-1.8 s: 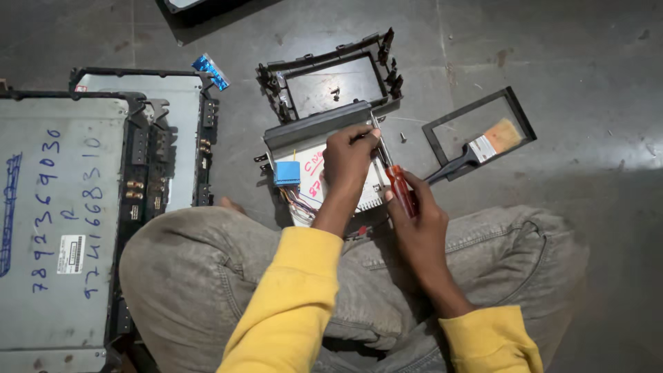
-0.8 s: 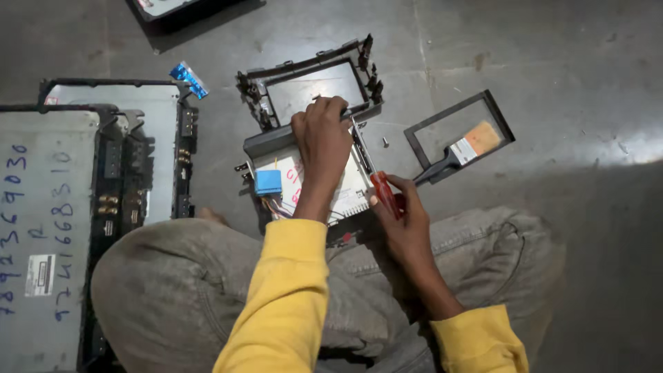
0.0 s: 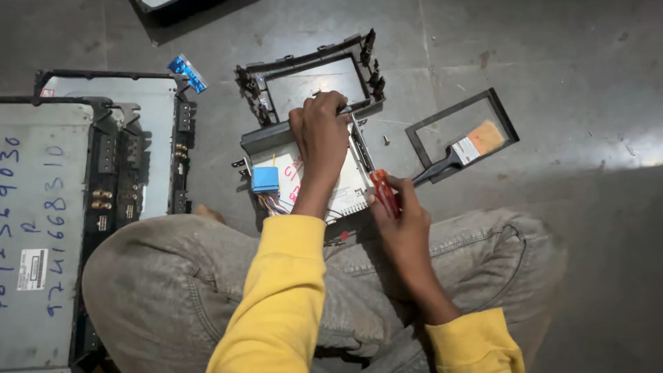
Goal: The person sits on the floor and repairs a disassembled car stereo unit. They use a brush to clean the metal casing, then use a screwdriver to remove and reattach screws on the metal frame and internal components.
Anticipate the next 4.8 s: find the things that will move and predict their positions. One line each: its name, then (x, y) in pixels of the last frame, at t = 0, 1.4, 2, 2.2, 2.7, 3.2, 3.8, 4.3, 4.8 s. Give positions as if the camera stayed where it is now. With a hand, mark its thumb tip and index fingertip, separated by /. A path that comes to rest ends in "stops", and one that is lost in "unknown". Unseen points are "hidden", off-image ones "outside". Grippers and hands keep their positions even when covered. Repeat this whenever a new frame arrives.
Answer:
red-handled screwdriver: (376, 174) (382, 168) (377, 174) (384, 170) (382, 170) (414, 156) (420, 160) (470, 148) (452, 118)
metal car stereo unit with red writing: (307, 176) (309, 173) (308, 183) (313, 183) (314, 181) (319, 180) (321, 195) stops
left hand: (346, 115)/(345, 104) (346, 118)/(345, 104) (340, 122)/(342, 106) (341, 120)/(342, 105) (341, 118)/(341, 100) (344, 121)/(336, 96) (342, 118)/(328, 95) (346, 85)/(340, 44) (278, 129)/(262, 116)
right hand: (371, 195)/(387, 178) (390, 184)/(386, 171) (387, 184)/(392, 165) (392, 183)/(393, 171) (399, 181)/(391, 181) (415, 175)/(418, 168) (427, 176)/(442, 166) (474, 191)/(476, 172) (446, 142)/(452, 131)

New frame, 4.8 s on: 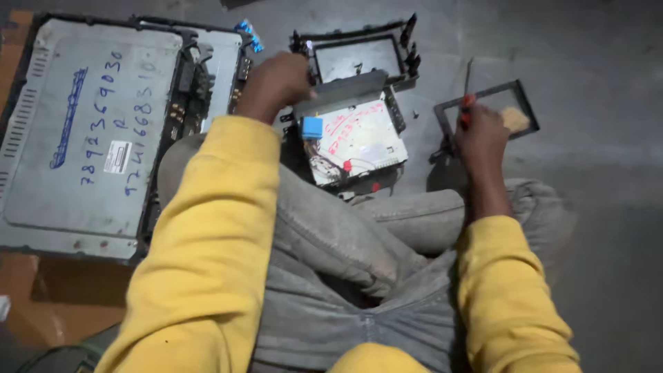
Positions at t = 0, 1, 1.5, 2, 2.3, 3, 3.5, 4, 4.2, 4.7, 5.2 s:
red-handled screwdriver: (467, 100) (445, 113) (445, 113) (445, 113) (445, 113) (445, 113) (445, 113) (452, 93) (484, 100) (435, 217) (426, 192)
metal car stereo unit with red writing: (352, 135) (367, 147) (369, 132) (364, 138) (368, 140) (401, 130) (388, 109) (383, 105) (385, 107) (381, 117) (380, 114)
wire harness with blue connector: (312, 128) (422, 178) (409, 195) (388, 223) (391, 231) (407, 218) (376, 208) (302, 65) (306, 67) (308, 67) (314, 63)
left hand: (321, 84)/(309, 74) (332, 136)/(314, 117) (327, 108)/(327, 103) (358, 120)/(364, 109) (360, 168)/(378, 128) (375, 169)/(386, 116) (370, 148)/(387, 120) (372, 91)/(372, 103) (372, 98)/(360, 112) (369, 103)/(360, 110) (374, 104)/(358, 118)
right hand: (460, 118)/(466, 109) (410, 176)/(403, 174) (408, 187)/(395, 188) (366, 189)/(377, 181) (369, 189)/(372, 183) (394, 140)/(391, 152) (432, 90)/(421, 105) (433, 115)/(460, 109) (490, 106)/(483, 118) (437, 243)/(456, 221) (436, 217)/(446, 192)

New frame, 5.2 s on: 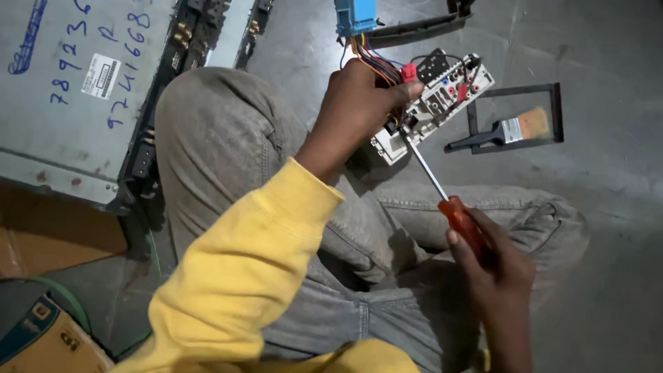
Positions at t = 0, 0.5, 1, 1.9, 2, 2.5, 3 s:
red-handled screwdriver: (452, 207) (465, 230) (404, 204) (497, 113) (485, 186) (515, 139) (507, 131)
metal car stereo unit with red writing: (430, 108) (440, 122) (582, 224) stops
wire harness with blue connector: (355, 18) (383, 35) (579, 328) stops
left hand: (419, 91)/(393, 103) (423, 106)/(391, 120) (393, 164)/(430, 170) (423, 3)/(421, 11) outside (454, 87)/(471, 82) (513, 121)/(503, 112)
right hand: (456, 238)/(474, 212) (475, 260)/(474, 240) (410, 254)/(409, 224) (484, 103)/(459, 135) (495, 176)/(451, 185) (492, 162)/(533, 129) (506, 170)/(512, 133)

